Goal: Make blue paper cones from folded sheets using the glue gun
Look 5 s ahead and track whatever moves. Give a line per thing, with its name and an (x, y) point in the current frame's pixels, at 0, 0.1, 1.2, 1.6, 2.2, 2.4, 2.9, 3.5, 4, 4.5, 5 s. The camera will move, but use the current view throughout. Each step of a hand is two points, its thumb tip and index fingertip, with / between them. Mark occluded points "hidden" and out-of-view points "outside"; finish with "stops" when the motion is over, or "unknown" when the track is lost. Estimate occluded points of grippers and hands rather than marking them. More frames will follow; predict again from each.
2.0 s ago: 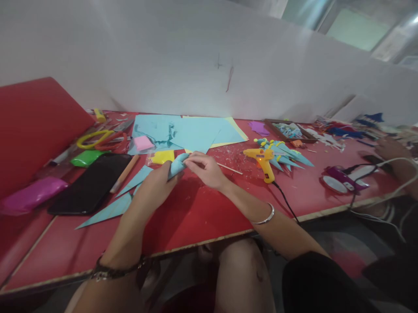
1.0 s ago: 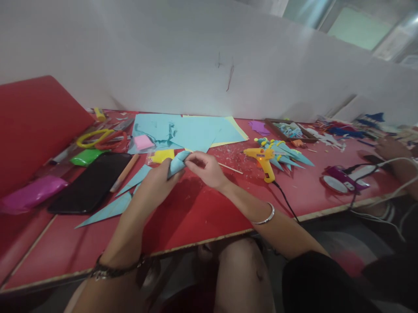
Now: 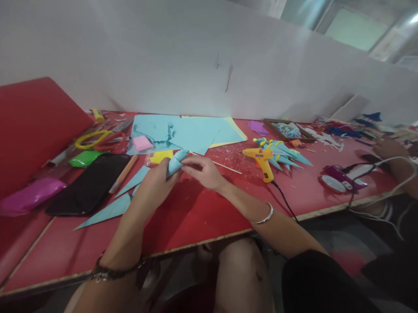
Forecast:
light blue paper cone: (176, 163) (176, 163) (174, 167) (174, 168) (180, 164) (183, 165) (187, 171) (183, 169) (183, 172) (174, 165) (165, 158)
left hand: (181, 170)/(174, 172) (180, 171)/(174, 172) (174, 173)/(170, 169) (173, 175)/(176, 172) (182, 174)/(184, 153) (185, 170)/(190, 155) (187, 174)/(187, 166) (189, 174)/(190, 167) (188, 175)/(193, 170) (185, 169)/(179, 173) (183, 164)/(177, 164)
right hand: (181, 168)/(177, 167) (180, 169)/(177, 169) (184, 164)/(180, 154) (176, 175)/(172, 163) (180, 170)/(177, 160) (184, 170)/(178, 161) (185, 175)/(183, 174) (181, 177)/(177, 174) (181, 176)/(178, 176) (174, 185)/(177, 188) (173, 182)/(174, 187)

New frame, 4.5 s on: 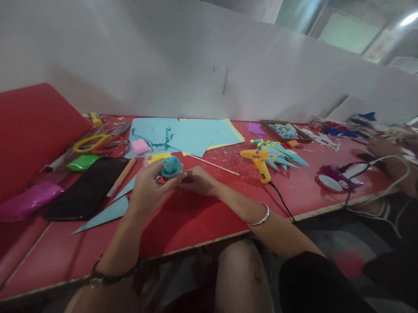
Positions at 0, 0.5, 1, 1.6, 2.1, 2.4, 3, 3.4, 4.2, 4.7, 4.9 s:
light blue paper cone: (172, 168) (162, 161) (155, 159) (161, 161) (169, 164) (174, 161) (188, 149) (200, 149) (215, 153) stops
yellow clay packet: (158, 157) (158, 157) (158, 157) (158, 157) (158, 157) (158, 157) (158, 157) (170, 161) (187, 159) (181, 162) (178, 163)
left hand: (183, 172)/(177, 175) (180, 166)/(174, 167) (175, 164)/(172, 165) (177, 168)/(174, 172) (182, 178)/(182, 172) (186, 173)/(180, 167) (157, 161)/(152, 156) (164, 158)/(155, 149) (186, 158)/(177, 152) (191, 163)/(187, 158) (189, 162)/(180, 161)
right hand: (172, 188)/(175, 190) (171, 185)/(172, 190) (172, 183)/(175, 194) (175, 178)/(177, 183) (181, 187)/(181, 193) (181, 188)/(179, 190) (185, 164)/(187, 167) (194, 158)/(198, 164) (188, 162)/(182, 151) (190, 160)/(184, 151) (195, 158)/(184, 147)

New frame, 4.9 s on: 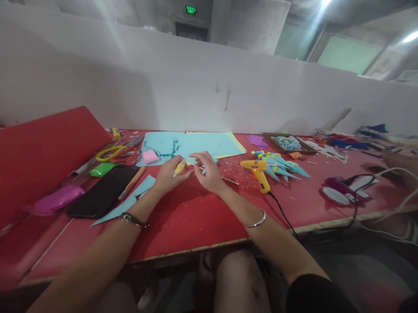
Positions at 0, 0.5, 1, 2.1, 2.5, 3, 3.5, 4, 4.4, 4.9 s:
yellow clay packet: (180, 168) (180, 169) (184, 173) (187, 176) (182, 171) (173, 173) (163, 175) (152, 177) stops
small yellow clay ball: hidden hidden hidden hidden (193, 166) (191, 170) (197, 161) (192, 166) (187, 172) (193, 171)
left hand: (192, 170)/(184, 169) (191, 171)/(185, 167) (187, 175)/(189, 156) (188, 178)/(190, 157) (186, 175)/(185, 157) (192, 172)/(192, 170) (182, 162)/(179, 170) (193, 171)/(193, 161) (193, 171)/(186, 177) (189, 164)/(186, 175)
right hand: (197, 166)/(188, 156) (195, 172)/(179, 165) (187, 174)/(184, 169) (189, 178)/(186, 179) (197, 159)/(200, 164) (190, 174)/(186, 165) (196, 162)/(193, 162) (189, 175)/(186, 170) (190, 177)/(188, 170) (189, 170)/(189, 167)

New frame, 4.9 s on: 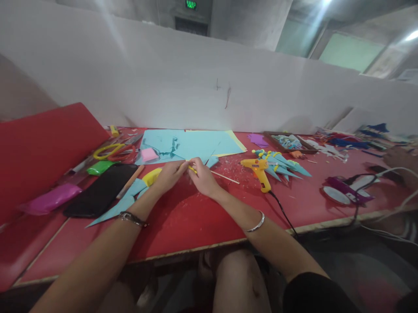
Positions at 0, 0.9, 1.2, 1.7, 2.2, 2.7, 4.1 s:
left hand: (188, 163)/(185, 174) (187, 160)/(186, 169) (183, 157)/(182, 167) (178, 156)/(172, 164) (179, 162)/(182, 161) (179, 156)/(171, 167) (174, 158)/(176, 153)
right hand: (188, 169)/(188, 165) (186, 168)/(187, 165) (188, 170)/(187, 171) (188, 167)/(192, 172) (187, 169)/(184, 175) (187, 169)/(184, 163) (189, 165)/(186, 169)

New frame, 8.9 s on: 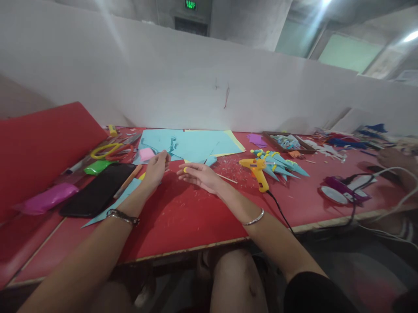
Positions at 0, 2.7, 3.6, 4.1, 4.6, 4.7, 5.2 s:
small yellow clay ball: (185, 170) (195, 164) stops
right hand: (183, 168)/(182, 170) (189, 164)/(193, 163) (192, 164)/(193, 163) (193, 160)/(191, 161) (191, 162)/(190, 164) (189, 163)/(191, 164) (190, 163)/(192, 161)

